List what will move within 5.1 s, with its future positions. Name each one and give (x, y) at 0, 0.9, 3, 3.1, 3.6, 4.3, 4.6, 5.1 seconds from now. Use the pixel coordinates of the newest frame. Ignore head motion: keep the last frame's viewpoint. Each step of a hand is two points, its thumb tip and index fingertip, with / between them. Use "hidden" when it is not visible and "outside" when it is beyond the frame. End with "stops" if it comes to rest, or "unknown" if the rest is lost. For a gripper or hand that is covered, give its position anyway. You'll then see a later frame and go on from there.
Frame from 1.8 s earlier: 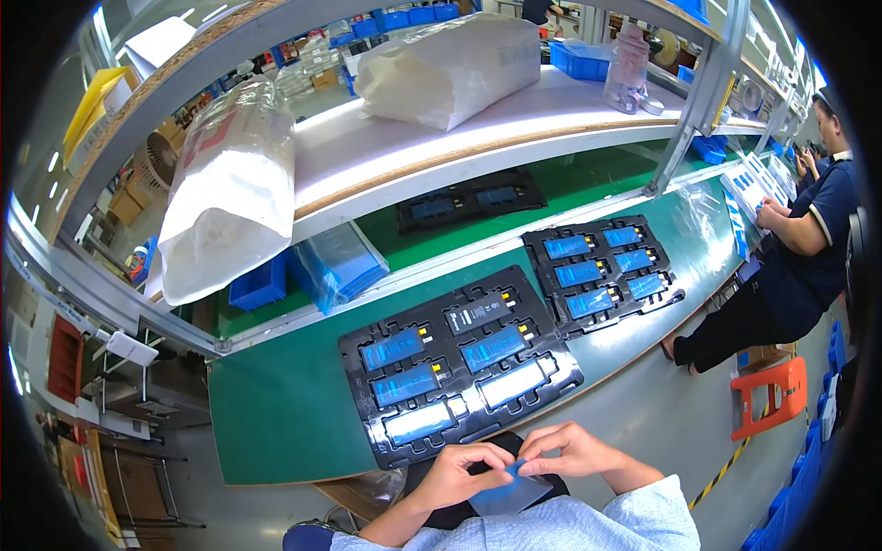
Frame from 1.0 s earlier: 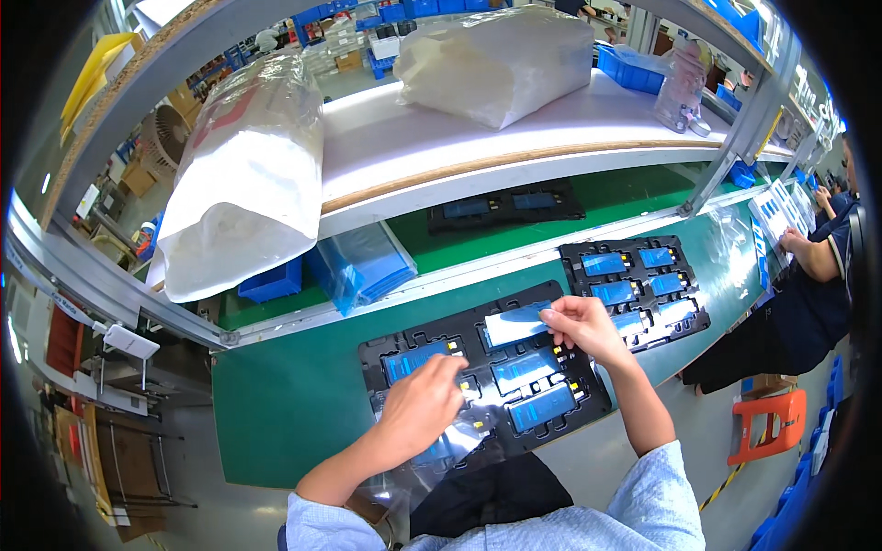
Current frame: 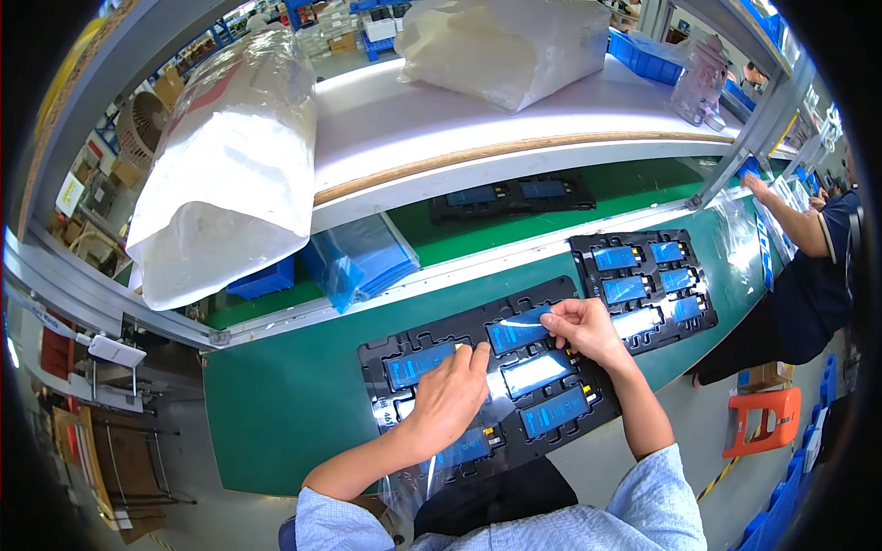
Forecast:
clear plastic backing sheet: (434, 461) (429, 466) (431, 467) (430, 468) (429, 466) (451, 431) (368, 404) (369, 447)
left hand: (483, 377)/(484, 346) (485, 379)/(496, 348) (483, 383)/(484, 343) (485, 386)/(493, 345) (483, 385)/(494, 346) (467, 375)/(477, 340) (336, 343)/(330, 323) (279, 521)/(284, 523)
right hand: (544, 320)/(546, 325) (539, 319)/(547, 323) (542, 319)/(546, 326) (542, 320)/(545, 325) (539, 320)/(544, 321) (568, 308)/(578, 321) (568, 327)/(575, 335) (589, 320)/(586, 316)

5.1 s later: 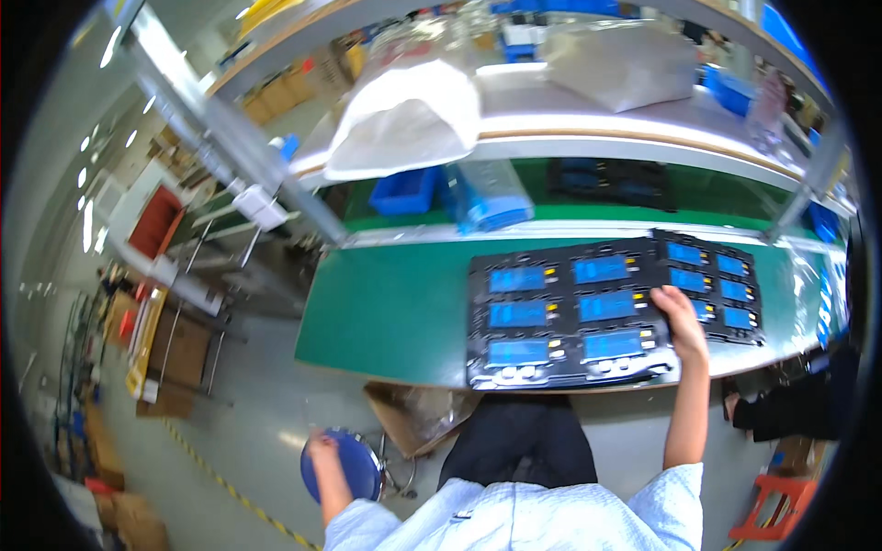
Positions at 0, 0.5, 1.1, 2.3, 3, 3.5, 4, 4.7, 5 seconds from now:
black plastic tray of six batteries: (568, 314) (571, 311) (568, 313) (714, 288) (710, 286) (709, 285) (710, 290) (726, 286) (723, 291)
clear plastic backing sheet: (434, 377) (419, 409) hidden hidden hidden hidden hidden hidden hidden
blue protective film strip: (599, 269) (609, 269) (599, 271) (735, 266) (733, 263) (732, 262) (734, 265) (746, 263) (744, 269)
left hand: (311, 426)/(314, 430) (392, 425)/(395, 428) (422, 367)/(438, 356) (669, 331)/(652, 314) (662, 336)/(647, 305) (656, 334)/(646, 302) (651, 337)/(648, 306) (679, 339)/(679, 301) (673, 342)/(672, 307)
right hand: (656, 292)/(654, 291) (665, 302)/(661, 289) (651, 301)/(642, 293) (749, 296)/(750, 293) (753, 294)/(754, 293) (750, 295)/(754, 297) (752, 297)/(755, 303) (768, 297)/(770, 300) (764, 309)/(765, 308)

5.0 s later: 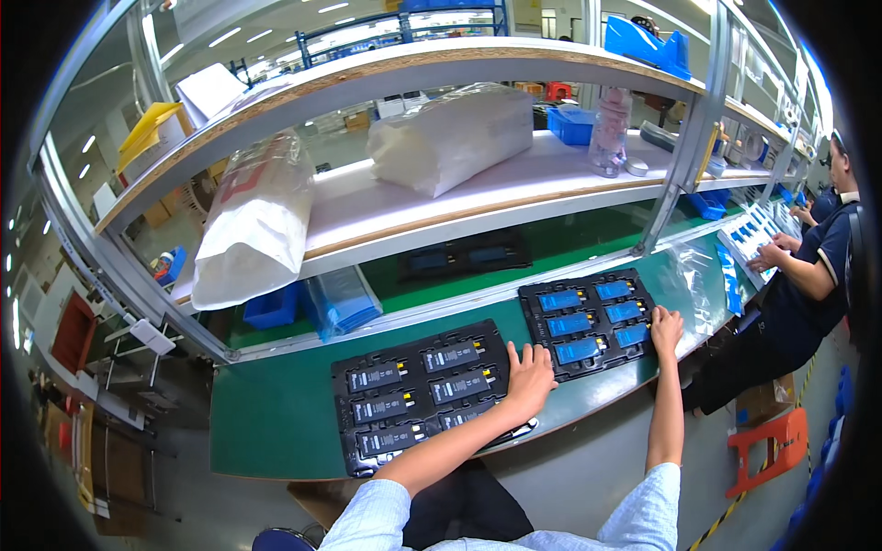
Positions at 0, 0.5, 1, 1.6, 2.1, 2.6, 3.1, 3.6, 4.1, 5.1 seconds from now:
clear backing sheet with blue films: hidden hidden (347, 303) (345, 310) (353, 305) (368, 327) (385, 340) (322, 334) (309, 355) (326, 358)
blue protective film strip: hidden hidden hidden hidden hidden hidden (373, 358) (379, 330) (368, 375) (367, 376)
left hand: (554, 384)/(542, 354) (410, 312)/(413, 305) (342, 325)/(310, 324) (376, 366)/(380, 353) (372, 329)/(356, 312) (369, 370)/(359, 346) (369, 363)/(371, 361) (314, 355)/(313, 370) (347, 399)/(348, 387) (354, 403)/(358, 389)
right hand: (656, 310)/(658, 308) (661, 305)/(668, 314) (643, 291)/(646, 296) (390, 338)/(390, 353) (383, 343)/(385, 347) (393, 351)/(393, 352) (392, 362)/(400, 362) (414, 329)/(413, 333) (398, 370)/(406, 380) (396, 372)/(405, 380)

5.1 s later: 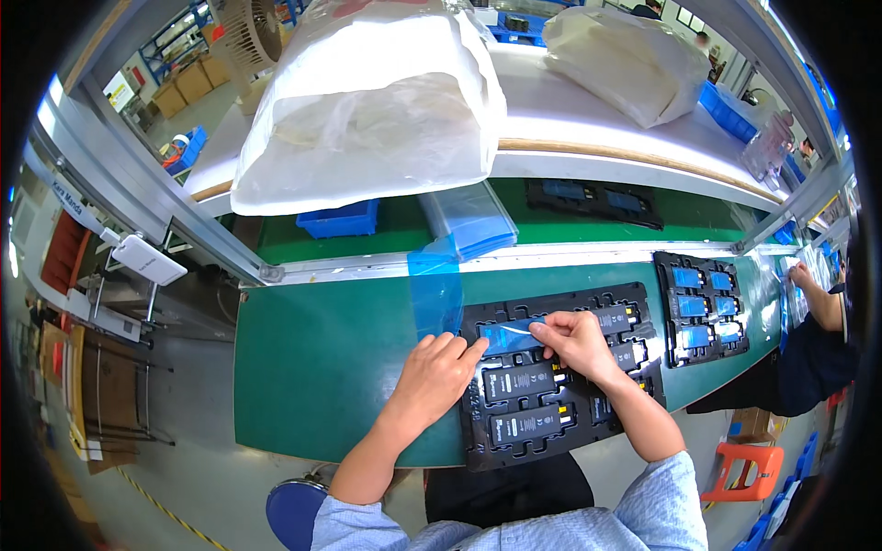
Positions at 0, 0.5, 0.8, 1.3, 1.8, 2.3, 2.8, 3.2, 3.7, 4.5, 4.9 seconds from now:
clear backing sheet with blue films: (436, 296) (431, 296) (432, 296) (441, 309) (500, 314) (509, 325) (437, 380) (373, 337) (408, 356) stops
blue protective film strip: hidden hidden hidden hidden (500, 355) (518, 352) (550, 363) (528, 376) (515, 380) stops
left hand: (472, 365)/(481, 346) (470, 369)/(482, 347) (471, 368)/(482, 347) (455, 357)/(473, 337) (481, 357)/(471, 307) (491, 343)/(472, 316) (438, 361)/(430, 361) (427, 361)/(425, 352) (476, 395)/(474, 387) (474, 396)/(485, 389) (473, 396)/(485, 388)
right hand: (533, 329)/(536, 338) (529, 329)/(535, 336) (528, 332)/(534, 332) (557, 300)/(562, 303) (515, 364)/(517, 352) (541, 341)/(539, 340) (569, 351)/(564, 359) (554, 361)/(554, 372) (541, 366)/(544, 377) (537, 369)/(540, 376) (534, 369)/(539, 375)

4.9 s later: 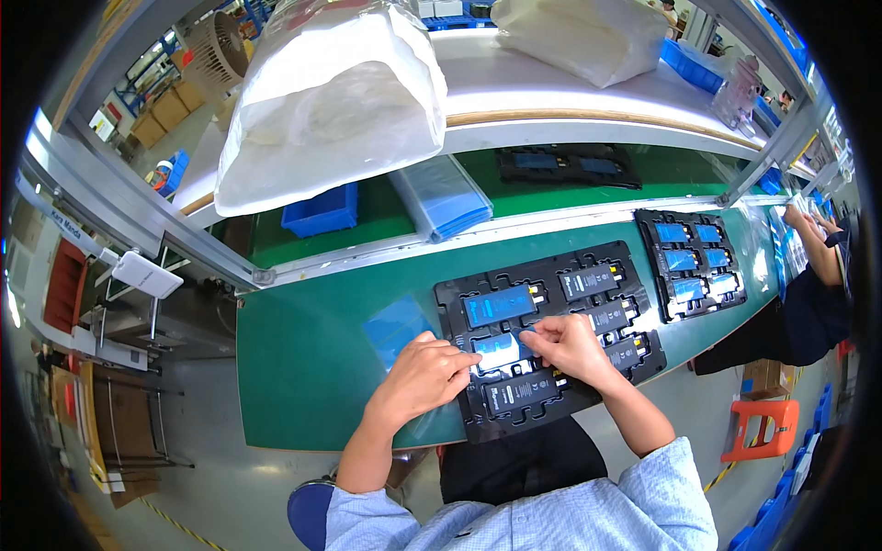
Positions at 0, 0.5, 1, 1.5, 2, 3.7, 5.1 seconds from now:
clear backing sheet with blue films: (400, 333) (409, 343) (524, 491) (531, 478) (505, 473) (419, 449) (443, 390)
blue protective film strip: hidden hidden (522, 474) (524, 460) (541, 383) (511, 387) (520, 382)
left hand: (467, 370)/(478, 361) (443, 388)/(455, 372) (512, 485)/(502, 440) (518, 468)/(504, 441) (486, 438)/(482, 419) (483, 432)/(491, 410) (516, 348)/(499, 326)
right hand: (524, 337)/(531, 343) (547, 359)/(564, 358) (542, 487)/(539, 472) (555, 461)/(549, 451) (575, 374)/(569, 374) (538, 380)/(542, 372) (559, 371)/(567, 369)

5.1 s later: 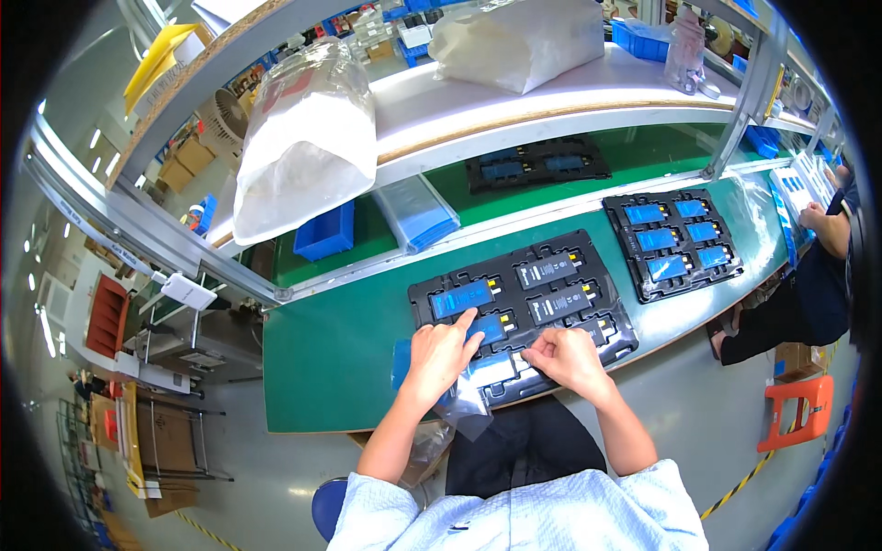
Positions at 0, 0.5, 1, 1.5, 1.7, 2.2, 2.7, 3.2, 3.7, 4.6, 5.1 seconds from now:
clear backing sheet with blue films: (420, 375) (418, 368) (418, 370) (415, 369) (414, 365) (417, 361) (415, 361) (417, 357) (402, 379) (394, 373) (389, 373)
left hand: (482, 336)/(469, 318) (484, 335)/(471, 319) (485, 336)/(473, 320) (481, 337)/(474, 319) (482, 338)/(474, 319) (483, 338)/(476, 318) (484, 336)/(478, 315) (480, 333)/(478, 325) (460, 347)/(449, 327) (454, 371)/(449, 355) (456, 372)/(444, 346)
right hand: (527, 356)/(538, 355) (525, 356)/(538, 352) (525, 356)/(539, 353) (527, 355)/(540, 353) (522, 349)/(534, 345) (498, 321)/(500, 318) (496, 331)/(500, 323) (489, 336)/(497, 323) (486, 331)/(496, 328) (501, 318)/(505, 325) (504, 323)/(509, 330)

